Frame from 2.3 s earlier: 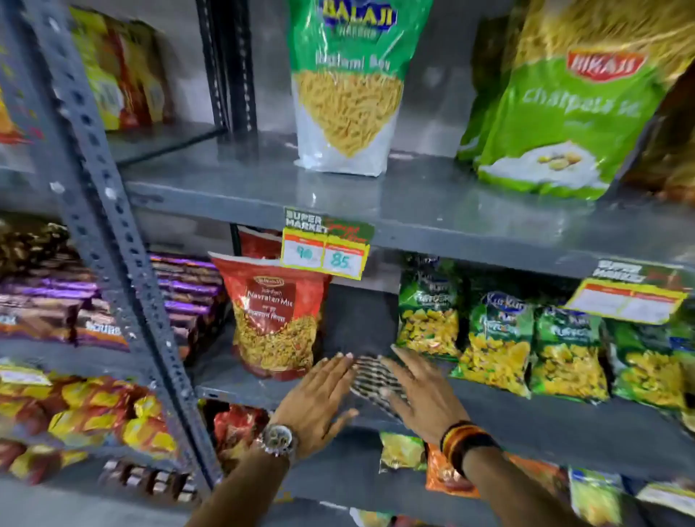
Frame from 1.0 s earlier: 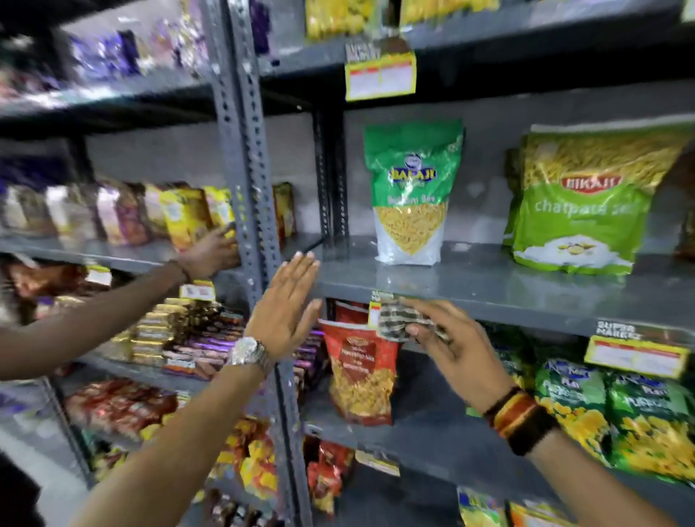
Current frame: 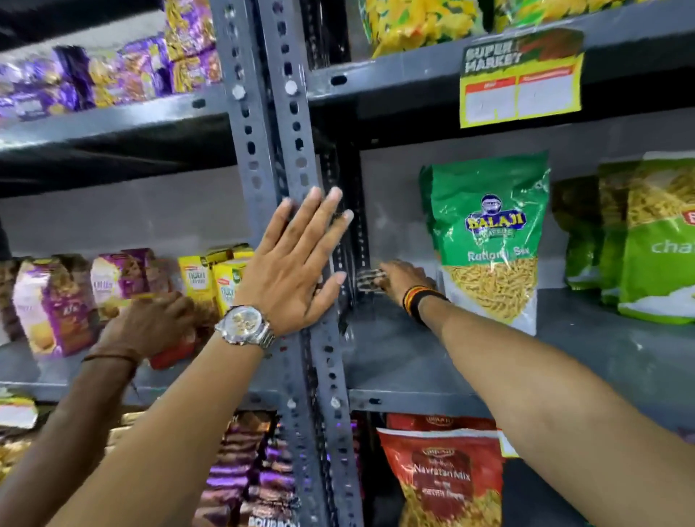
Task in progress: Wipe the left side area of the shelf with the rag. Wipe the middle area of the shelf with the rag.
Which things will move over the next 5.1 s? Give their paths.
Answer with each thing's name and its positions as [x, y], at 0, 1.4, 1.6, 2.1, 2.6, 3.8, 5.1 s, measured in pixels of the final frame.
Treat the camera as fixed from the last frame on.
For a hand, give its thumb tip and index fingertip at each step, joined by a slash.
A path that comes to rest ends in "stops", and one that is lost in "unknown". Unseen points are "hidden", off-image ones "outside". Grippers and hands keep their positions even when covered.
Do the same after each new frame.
checkered rag: [371, 281] [390, 339] [358, 347] [401, 355] [453, 373] [525, 337] [529, 358]
left hand: [340, 265]/[340, 206] [350, 281]/[338, 228] [346, 283]/[338, 228] [347, 285]/[340, 230] [346, 286]/[340, 230] [510, 377]/[461, 323] [517, 408]/[457, 340]
right hand: [381, 283]/[375, 276] [396, 337]/[383, 329] [364, 348]/[350, 340] [407, 357]/[392, 347] [460, 369]/[437, 357] [528, 336]/[508, 323] [539, 359]/[518, 347]

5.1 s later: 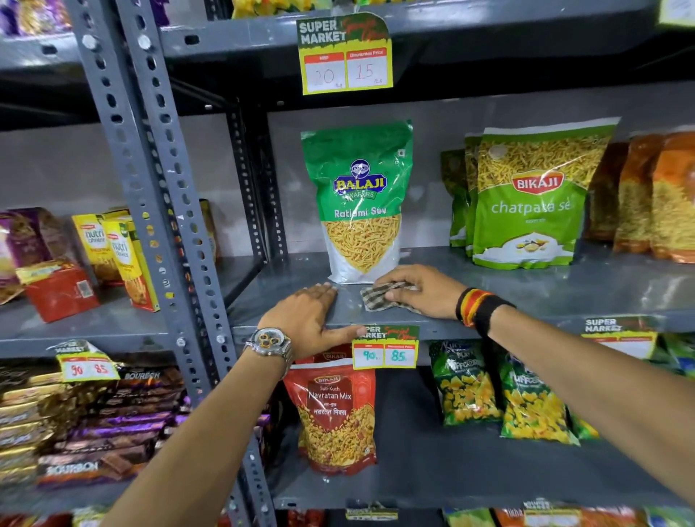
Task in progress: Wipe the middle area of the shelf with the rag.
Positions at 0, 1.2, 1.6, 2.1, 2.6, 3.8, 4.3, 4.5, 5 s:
checkered rag: [383, 296] [465, 262] [424, 236] [403, 246] [443, 272] [426, 262] [420, 274] [424, 286] [499, 311]
left hand: [363, 331]/[335, 285] [392, 324]/[379, 287] [419, 323]/[403, 292] [413, 325]/[399, 291] [418, 324]/[402, 291] [422, 327]/[389, 300] [424, 326]/[389, 299] [423, 326]/[390, 293] [426, 325]/[388, 299]
right hand: [389, 295]/[378, 287] [466, 263]/[456, 253] [428, 237]/[423, 230] [412, 249]/[402, 243] [441, 271]/[427, 265] [430, 265]/[421, 255] [421, 270]/[409, 265] [424, 290]/[411, 282] [497, 310]/[477, 301]

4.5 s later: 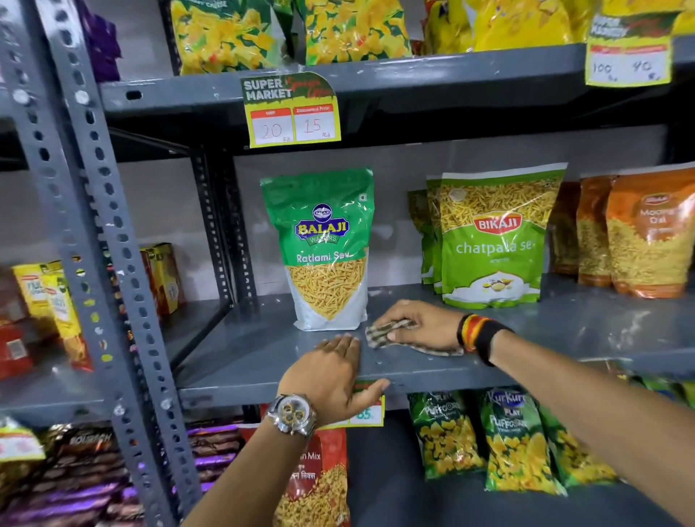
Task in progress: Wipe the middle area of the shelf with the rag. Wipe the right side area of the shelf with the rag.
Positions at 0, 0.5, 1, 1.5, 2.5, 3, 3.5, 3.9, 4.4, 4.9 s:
checkered rag: [391, 332] [465, 361] [478, 305] [543, 339] [584, 345] [593, 334] [571, 295] [546, 304] [620, 305] [634, 288]
left hand: [387, 381]/[355, 341] [390, 380]/[354, 347] [459, 372]/[419, 328] [456, 370]/[416, 332] [565, 367]/[494, 329] [561, 366]/[497, 325] [588, 369]/[533, 319] [593, 367]/[531, 321] [587, 366]/[532, 321] [628, 365]/[569, 321]
right hand: [391, 337]/[377, 328] [462, 361]/[442, 350] [481, 304]/[466, 296] [543, 339]/[519, 327] [598, 345]/[574, 338] [600, 330]/[578, 324] [574, 291]/[556, 286] [551, 301]/[536, 300] [625, 302]/[606, 298] [644, 284]/[621, 277]

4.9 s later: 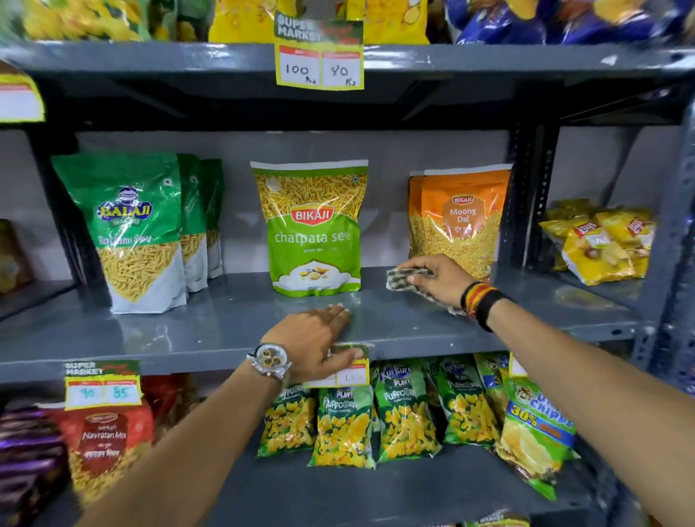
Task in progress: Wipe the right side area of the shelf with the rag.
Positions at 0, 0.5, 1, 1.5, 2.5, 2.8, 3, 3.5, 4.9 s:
checkered rag: [406, 280] [372, 254] [366, 271] [414, 281] [462, 281] [455, 290] [462, 297] [483, 315] [522, 263]
left hand: [359, 349]/[346, 309] [367, 345]/[355, 309] [364, 349]/[353, 309] [366, 347]/[355, 306] [449, 338]/[411, 309] [454, 341]/[417, 303] [453, 340]/[418, 303] [449, 340]/[418, 302] [525, 335]/[491, 292]
right hand: [412, 277]/[400, 269] [381, 256]/[375, 252] [375, 269]/[362, 269] [412, 280]/[400, 275] [465, 276]/[450, 272] [462, 287]/[448, 284] [469, 295]/[453, 290] [489, 313]/[472, 307] [528, 262]/[521, 257]

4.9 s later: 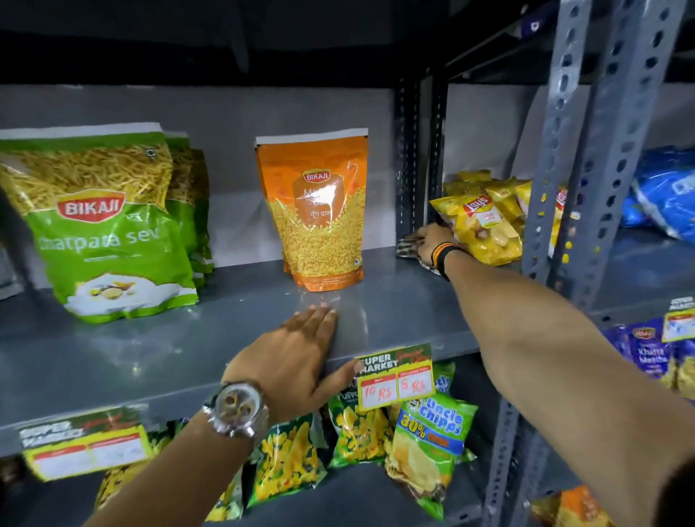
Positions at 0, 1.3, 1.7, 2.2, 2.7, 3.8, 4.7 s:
checkered rag: [410, 249] [384, 284] [424, 274] [418, 272] [368, 273] [426, 301] [309, 509]
left hand: [364, 363]/[341, 299] [359, 360]/[336, 303] [359, 361]/[334, 305] [358, 362]/[333, 308] [360, 360]/[336, 301] [361, 365]/[331, 313] outside
right hand: [415, 248]/[410, 242] [380, 284]/[369, 277] [430, 273]/[421, 267] [418, 268]/[404, 258] [373, 272]/[364, 264] [436, 298]/[415, 297] [327, 495]/[301, 485]

